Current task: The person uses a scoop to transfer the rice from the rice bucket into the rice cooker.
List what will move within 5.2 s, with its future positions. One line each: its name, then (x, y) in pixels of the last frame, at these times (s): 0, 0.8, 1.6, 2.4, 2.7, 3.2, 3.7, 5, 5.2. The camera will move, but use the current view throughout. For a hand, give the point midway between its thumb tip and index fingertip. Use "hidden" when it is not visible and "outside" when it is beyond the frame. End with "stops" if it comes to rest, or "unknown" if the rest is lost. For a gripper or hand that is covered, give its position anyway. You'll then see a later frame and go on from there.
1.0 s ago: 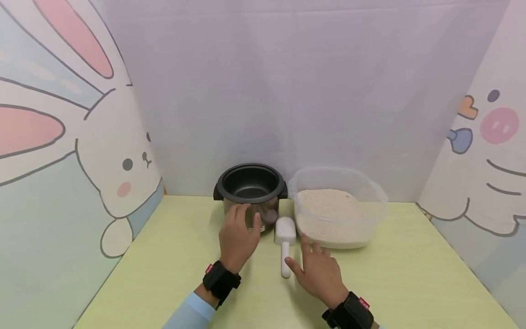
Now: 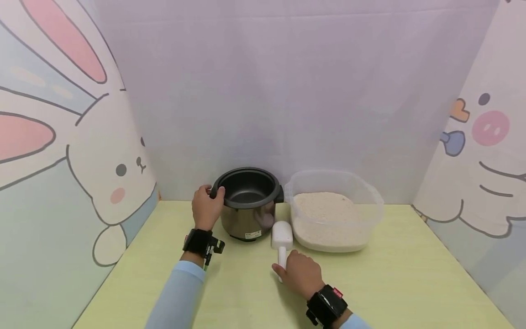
white plastic scoop: (282, 242) (284, 243) (282, 245) (286, 201) (309, 187) (326, 188) (336, 190) (340, 200) (338, 202)
right hand: (287, 266) (291, 268) (298, 260) (304, 221) (323, 206) (333, 203) (342, 200) (348, 211) (346, 213)

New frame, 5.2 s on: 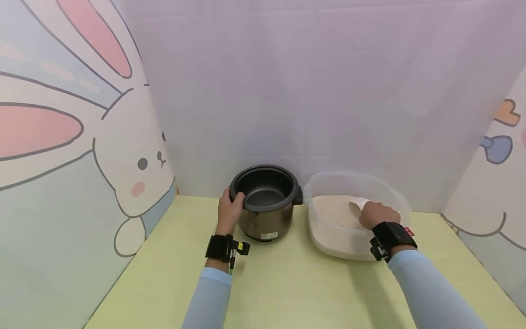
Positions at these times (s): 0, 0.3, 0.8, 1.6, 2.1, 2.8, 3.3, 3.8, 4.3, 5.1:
white plastic scoop: (360, 207) (355, 208) (352, 210) (348, 213) (345, 210) (341, 207) (341, 203) (343, 194) (342, 185) (297, 164)
right hand: (369, 219) (364, 221) (360, 220) (355, 219) unknown

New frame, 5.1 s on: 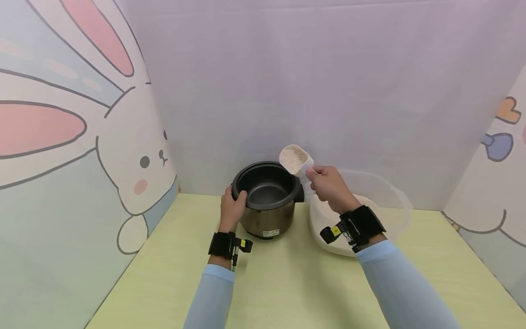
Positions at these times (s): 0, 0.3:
white plastic scoop: (298, 162) (287, 164)
right hand: (314, 177) (303, 178)

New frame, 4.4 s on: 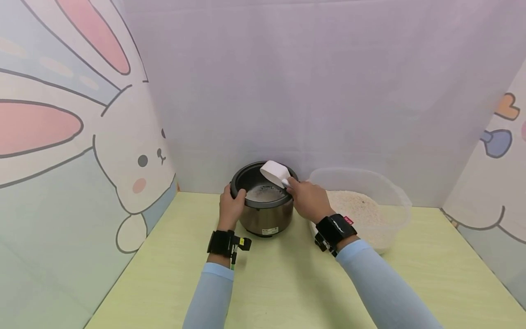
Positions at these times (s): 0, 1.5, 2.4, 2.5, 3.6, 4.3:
white plastic scoop: (278, 175) (346, 170) (361, 201) (358, 203) (347, 209) hidden
right hand: (291, 186) (355, 186) (371, 210) (370, 212) (359, 214) unknown

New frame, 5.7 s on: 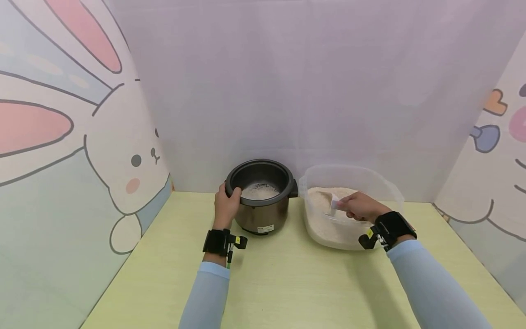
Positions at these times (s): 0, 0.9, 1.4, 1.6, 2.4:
white plastic scoop: (329, 203) (332, 185) (331, 170) (327, 163) (296, 161)
right hand: (340, 204) (347, 190) (344, 179) (339, 174) (309, 173)

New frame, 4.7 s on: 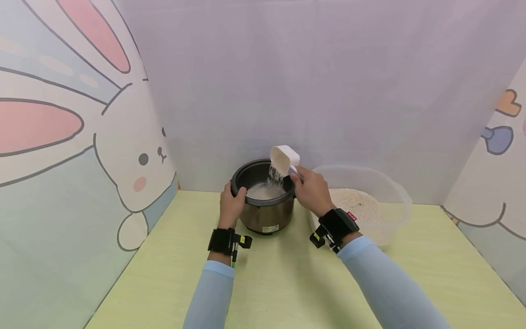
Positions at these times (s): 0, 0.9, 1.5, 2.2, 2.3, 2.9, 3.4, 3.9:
white plastic scoop: (286, 162) (279, 164) (279, 169) (304, 159) (311, 160) (342, 171) (351, 192) (355, 194)
right hand: (295, 178) (289, 176) (291, 181) (313, 175) (319, 176) (348, 187) (356, 202) (362, 204)

